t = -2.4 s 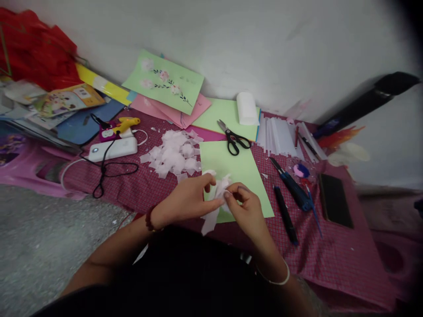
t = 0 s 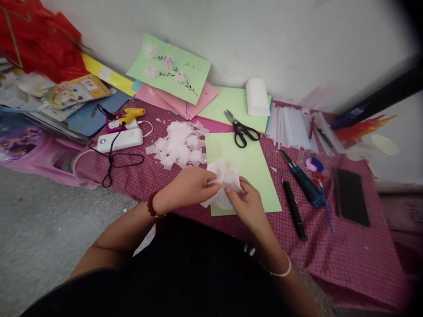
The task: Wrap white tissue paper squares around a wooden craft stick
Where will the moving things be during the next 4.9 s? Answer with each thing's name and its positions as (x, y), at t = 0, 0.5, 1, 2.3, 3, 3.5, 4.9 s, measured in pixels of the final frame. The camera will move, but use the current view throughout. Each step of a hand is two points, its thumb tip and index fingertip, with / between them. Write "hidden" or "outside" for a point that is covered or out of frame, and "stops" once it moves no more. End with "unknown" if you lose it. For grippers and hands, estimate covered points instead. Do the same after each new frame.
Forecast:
white tissue sheet: (215, 190) (210, 175) (204, 177) (174, 172) stops
white tissue sheet: (228, 183) (239, 173) (237, 180) (219, 171) (225, 170) (221, 169) (221, 195)
left hand: (220, 186)/(204, 191) (207, 177)/(203, 192) (206, 176)/(207, 172) (216, 154)/(220, 156) (217, 151)/(217, 154) (210, 143)/(211, 146) (225, 170)/(227, 173)
right hand: (226, 187)/(224, 187) (241, 175)/(238, 174) (247, 175)/(242, 176) (235, 161)/(237, 169) (246, 164)/(245, 166) (248, 169)/(249, 172) (238, 171)/(235, 175)

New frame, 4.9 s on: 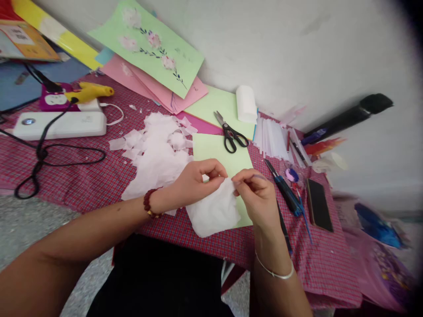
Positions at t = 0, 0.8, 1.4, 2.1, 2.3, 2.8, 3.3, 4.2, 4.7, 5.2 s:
white tissue sheet: (215, 210) (212, 186) (226, 175) (216, 205) (216, 205) (215, 203) (217, 207) (217, 210) stops
left hand: (221, 178)/(224, 182) (210, 151)/(209, 149) (218, 161)/(218, 165) (226, 182)/(226, 185) (225, 181)/(224, 184) (223, 180)/(221, 182) (223, 188)/(223, 188) (223, 188)/(223, 189) (223, 186)/(222, 189) (222, 182)/(221, 185)
right hand: (235, 180)/(232, 184) (232, 186)/(236, 192) (250, 172)/(247, 182) (231, 181)/(223, 183) (230, 179)/(224, 184) (223, 186)/(221, 181) (225, 181)/(228, 185) stops

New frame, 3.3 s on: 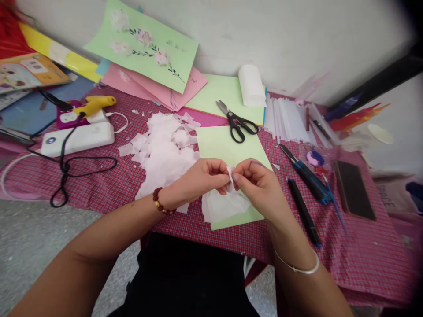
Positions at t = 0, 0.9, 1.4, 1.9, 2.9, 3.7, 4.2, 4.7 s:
white tissue sheet: (226, 203) (227, 206) (227, 206) (228, 207) (228, 164) (228, 183) (228, 190) (227, 183)
left hand: (231, 182)/(231, 182) (231, 182)/(231, 183) (231, 180)/(230, 184) (229, 176)/(228, 180) (207, 138)/(204, 143) (227, 168)/(234, 152) (234, 171)/(232, 174) (233, 173)/(233, 158)
right hand: (232, 175)/(236, 178) (231, 175)/(233, 179) (230, 177)/(232, 180) (232, 176)/(235, 179) (266, 153)/(267, 159) (249, 171)/(252, 157) (241, 174)/(243, 163) (235, 176)/(237, 180)

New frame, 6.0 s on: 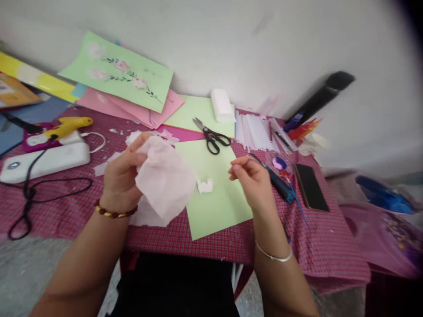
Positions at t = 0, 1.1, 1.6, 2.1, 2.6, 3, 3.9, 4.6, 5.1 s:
white tissue sheet: (165, 179) (173, 163) stops
crumpled white tissue: (205, 185) (210, 170) (203, 132) (189, 129) (207, 151) (184, 147) (206, 172) (211, 199) (215, 202)
left hand: (146, 157)/(148, 148) (185, 135)/(186, 129) (199, 137)/(205, 130) (172, 71)/(171, 82) (214, 125)/(197, 101) (164, 126)/(166, 130) (196, 128)/(192, 150) (200, 195)/(190, 205) (197, 186)/(203, 186)
right hand: (233, 166)/(230, 166) (208, 170)/(208, 176) (204, 136)/(212, 138) (205, 151)/(208, 152) (199, 135)/(200, 136) (222, 124)/(224, 133) (214, 156)/(216, 170) (213, 166)/(219, 180) (212, 178)/(226, 194)

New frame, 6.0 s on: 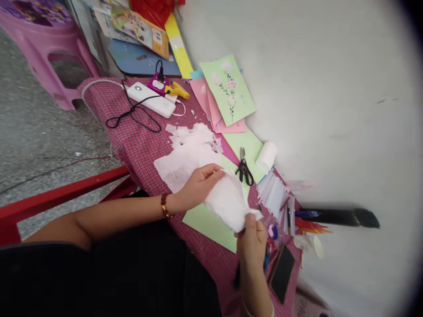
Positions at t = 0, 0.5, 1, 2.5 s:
crumpled white tissue: (229, 201) (227, 221) (232, 212) (223, 193)
left hand: (224, 174)/(225, 180) (209, 196)/(207, 204) (221, 183)/(222, 186) (233, 169)/(217, 175)
right hand: (249, 215)/(238, 215) (257, 206)/(250, 210) (260, 205)/(254, 210) (237, 184)/(230, 196)

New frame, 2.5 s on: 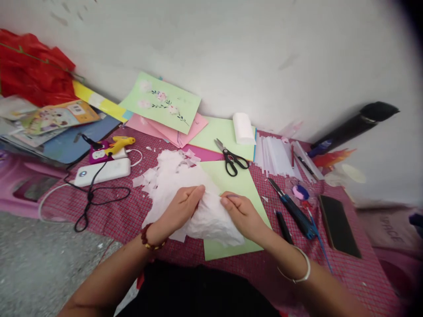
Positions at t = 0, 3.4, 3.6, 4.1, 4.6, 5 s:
crumpled white tissue: (213, 220) (201, 270) (202, 276) (208, 273) (205, 231) (218, 236)
plain light green paper sheet: (231, 203) (229, 199) (222, 195) (232, 197) (229, 199) (229, 199)
wooden craft stick: hidden hidden (270, 226) (269, 219) (269, 211) (268, 206)
left hand: (206, 188)/(198, 205) (214, 234)/(215, 214) (213, 244)/(224, 232) (221, 247)/(221, 235) (207, 201)/(204, 207) (227, 210)/(223, 223)
right hand: (221, 198)/(224, 215) (246, 227)/(243, 207) (223, 238)/(226, 203) (261, 227)/(257, 209) unknown

